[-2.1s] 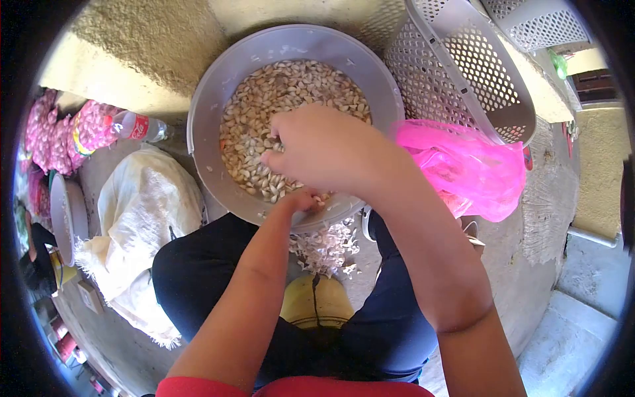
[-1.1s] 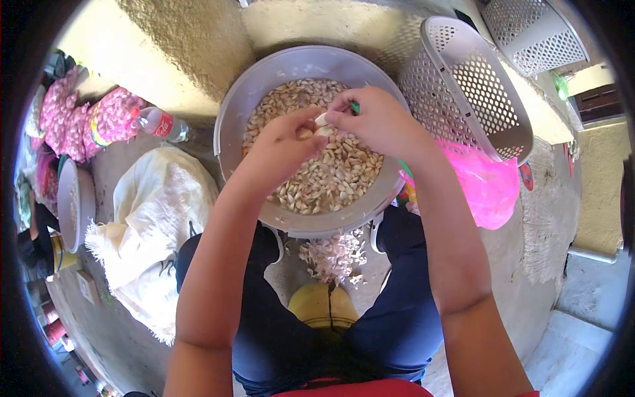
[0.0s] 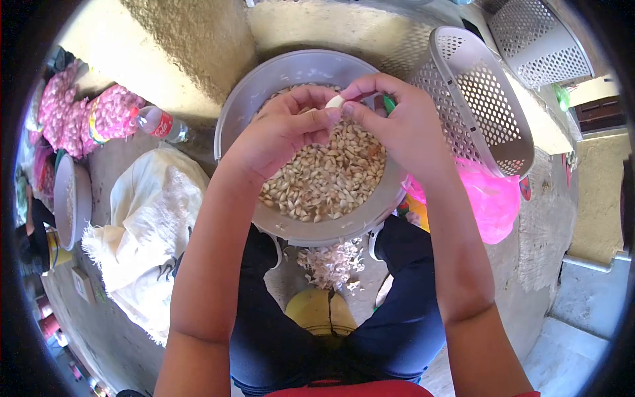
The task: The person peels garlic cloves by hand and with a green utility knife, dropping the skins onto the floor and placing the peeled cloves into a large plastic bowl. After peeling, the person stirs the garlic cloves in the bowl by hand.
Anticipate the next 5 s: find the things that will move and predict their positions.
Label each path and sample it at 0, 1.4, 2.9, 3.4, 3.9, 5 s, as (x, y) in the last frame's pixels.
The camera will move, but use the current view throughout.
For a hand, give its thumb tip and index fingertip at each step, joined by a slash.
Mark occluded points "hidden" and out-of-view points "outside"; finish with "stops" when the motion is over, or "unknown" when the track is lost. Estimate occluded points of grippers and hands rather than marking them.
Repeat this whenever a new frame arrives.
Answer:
green utility knife: (391, 105) (368, 127) (387, 154) (398, 152) hidden (442, 146)
slender garlic clove: (334, 103) (326, 100) (336, 105) (341, 128) (316, 100) (448, 84)
plump garlic clove: hidden (306, 115) hidden (309, 140) hidden hidden
left hand: (335, 109)/(343, 101) (314, 90)/(333, 88) (327, 100)/(328, 100) (332, 122)/(347, 109) (309, 98)/(314, 91) (319, 127)/(327, 112)
right hand: (351, 110)/(350, 100) (343, 129)/(352, 118) (343, 122)/(346, 123) (366, 102)/(363, 107) (357, 191)/(355, 186) (453, 83)/(445, 78)

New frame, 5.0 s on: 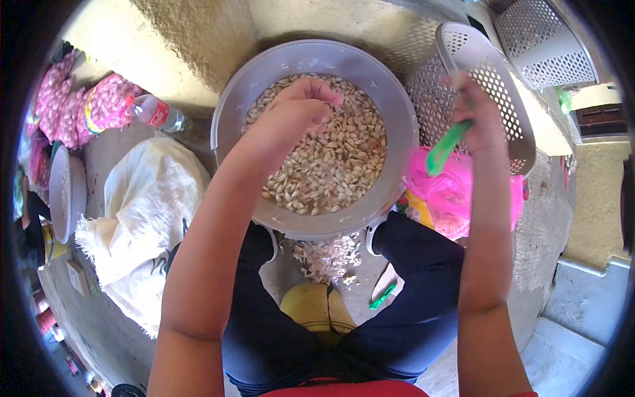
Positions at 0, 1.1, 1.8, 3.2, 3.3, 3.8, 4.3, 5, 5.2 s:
green utility knife: (449, 142) (398, 148) (389, 167) (393, 166) (393, 169) (387, 171) (385, 172) (381, 181) (378, 179)
plump garlic clove: hidden (351, 101) (352, 97) (353, 105) (350, 110) (357, 109) (346, 111) (345, 117) (348, 117)
left hand: (323, 116)/(332, 100) (334, 90)/(345, 87) (341, 99)/(342, 83) (344, 118)/(342, 106) (337, 121)/(337, 106) (331, 124)/(333, 113) (332, 104)/(329, 103) (339, 111)/(336, 114) (340, 108)/(338, 111)
right hand: (463, 78)/(454, 73) (359, 116)/(360, 93) (371, 97)/(362, 97) (359, 109)/(365, 105) (359, 107)/(362, 109) (374, 104)/(365, 110) (357, 117)/(350, 108) (351, 117)/(345, 117) (345, 126)/(345, 117)

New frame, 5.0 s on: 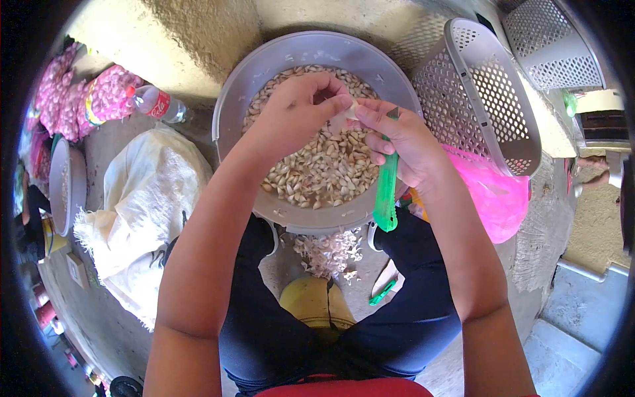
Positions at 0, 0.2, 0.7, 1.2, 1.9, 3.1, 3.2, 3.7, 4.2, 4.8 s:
green utility knife: (388, 177) (385, 174) (383, 163) (379, 165) (384, 165) (380, 177) (376, 181) (384, 179) (383, 181) (389, 180)
plump garlic clove: (352, 109) (355, 110) (355, 99) (354, 96) (361, 105) (366, 107) (363, 110) (371, 106) (369, 115) (373, 119)
left hand: (346, 103)/(342, 105) (347, 100)/(345, 102) (339, 84)/(342, 95) (340, 84)/(343, 92) (345, 89)/(337, 88) (350, 109)/(348, 96) (348, 108)/(345, 98) (357, 91)/(355, 81) (355, 113)/(352, 107) (344, 100)/(341, 94)
right hand: (359, 110)/(352, 110) (352, 118)/(352, 109) (354, 112)/(351, 96) (353, 108)/(348, 89) (358, 106)/(352, 106) (382, 87)/(362, 110) (379, 91)/(359, 111) (386, 90)/(364, 110) (382, 96)/(367, 116) (381, 108)/(365, 120)

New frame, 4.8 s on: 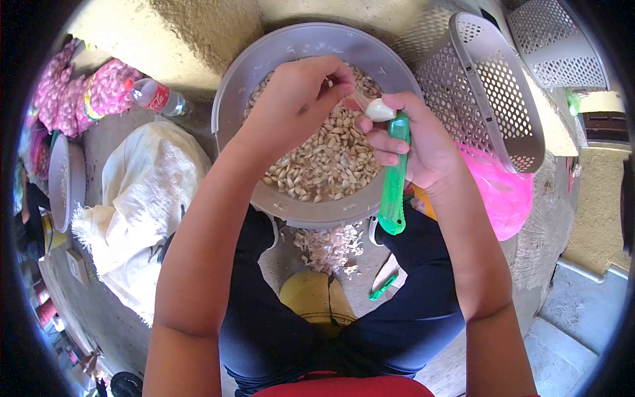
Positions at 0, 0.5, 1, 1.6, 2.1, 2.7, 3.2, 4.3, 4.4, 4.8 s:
green utility knife: (395, 174) (395, 171) (402, 164) (421, 164) (446, 146) (389, 166) hidden (444, 181) (430, 151) (410, 150)
left hand: (349, 90)/(346, 84) (329, 73)/(328, 68) (354, 111)/(354, 103) (336, 87)/(335, 88) (333, 93)/(347, 82) (353, 111)/(376, 82) (297, 116)/(322, 108) (318, 160)/(319, 159) (322, 167)/(323, 164) (348, 176)/(351, 169)
right hand: (388, 98)/(370, 111) (393, 108)/(373, 91) (371, 124)/(365, 91) (372, 124)/(377, 100) (441, 76)/(429, 72) (364, 105)/(360, 106) (321, 225)/(326, 222) (420, 158)/(423, 148) (424, 156)/(431, 148) (415, 161)/(421, 155)

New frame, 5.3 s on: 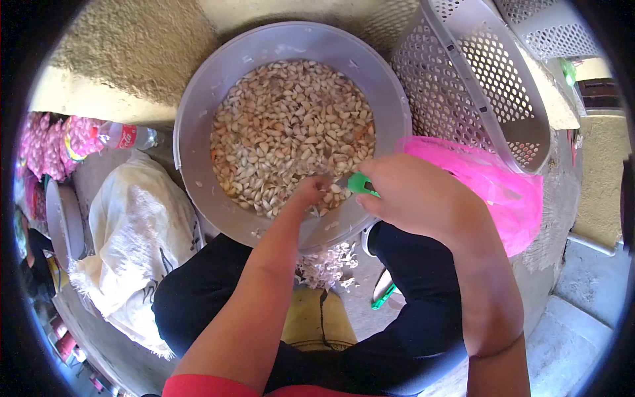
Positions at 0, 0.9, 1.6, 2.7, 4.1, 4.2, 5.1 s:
green utility knife: (360, 185) (400, 177) (349, 166) (365, 207) (375, 207) (369, 214) (371, 196)
white garlic clove: hidden (336, 107) (265, 156) (271, 126) (254, 135) (241, 126) (220, 112)
cream garlic clove: hidden hidden hidden (317, 119) (319, 114) (323, 115) (301, 164)
tan garlic clove: hidden (312, 88) (240, 149) hidden hidden hidden hidden
papery white garlic skin: hidden hidden hidden hidden (286, 119) (282, 110) (266, 95)
left hand: (324, 194)/(325, 184) (309, 105)/(317, 78) (226, 84)/(260, 93) (235, 94)/(287, 139) (300, 144)/(297, 122) (283, 127)/(284, 118) (248, 103)/(260, 96)
right hand: (362, 203)/(371, 186) (334, 134)/(355, 107) (274, 191)/(276, 124) (325, 113)/(301, 104) (311, 127)/(325, 125) (316, 125)/(318, 115) (312, 164)/(321, 104)

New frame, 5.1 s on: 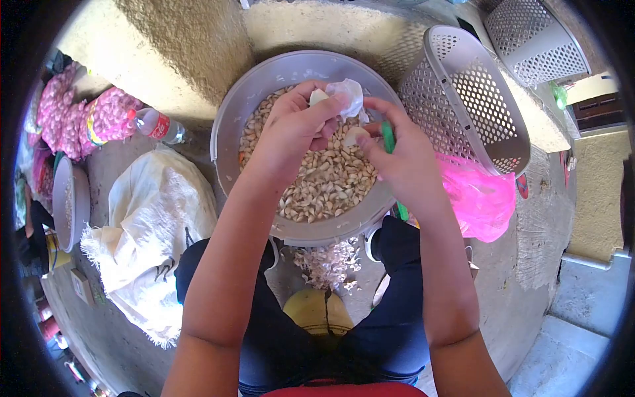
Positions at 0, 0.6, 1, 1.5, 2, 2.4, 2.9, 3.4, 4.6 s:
green utility knife: (392, 157) (459, 161) (399, 160) (398, 157) (415, 143) (358, 186) (391, 186) (418, 148) (407, 140)
white garlic clove: (319, 100) (340, 119) (342, 115) (354, 118) (361, 146) (311, 82) (357, 126) (398, 149) hidden
tan garlic clove: hidden hidden hidden hidden (344, 137) (338, 131) (331, 123) (336, 136) (355, 114)
papery white garlic skin: (346, 97) (364, 126) (364, 113) (380, 110) (388, 102) (346, 202) hidden hidden hidden
left hand: (340, 98)/(340, 98) (356, 121)/(357, 117) (359, 119)/(354, 114) (355, 116)/(359, 108) (365, 150)/(370, 132) (304, 80)/(305, 75) (360, 139)/(360, 120) (350, 152)/(355, 136) (355, 114)/(357, 109)
right hand: (363, 136)/(368, 108) (450, 106)/(452, 101) (361, 132)/(372, 124) (373, 119)/(376, 115) (396, 111)/(399, 100) (353, 203)/(354, 185) (357, 152)/(354, 149) (398, 147)/(406, 150) (371, 134)/(374, 124)

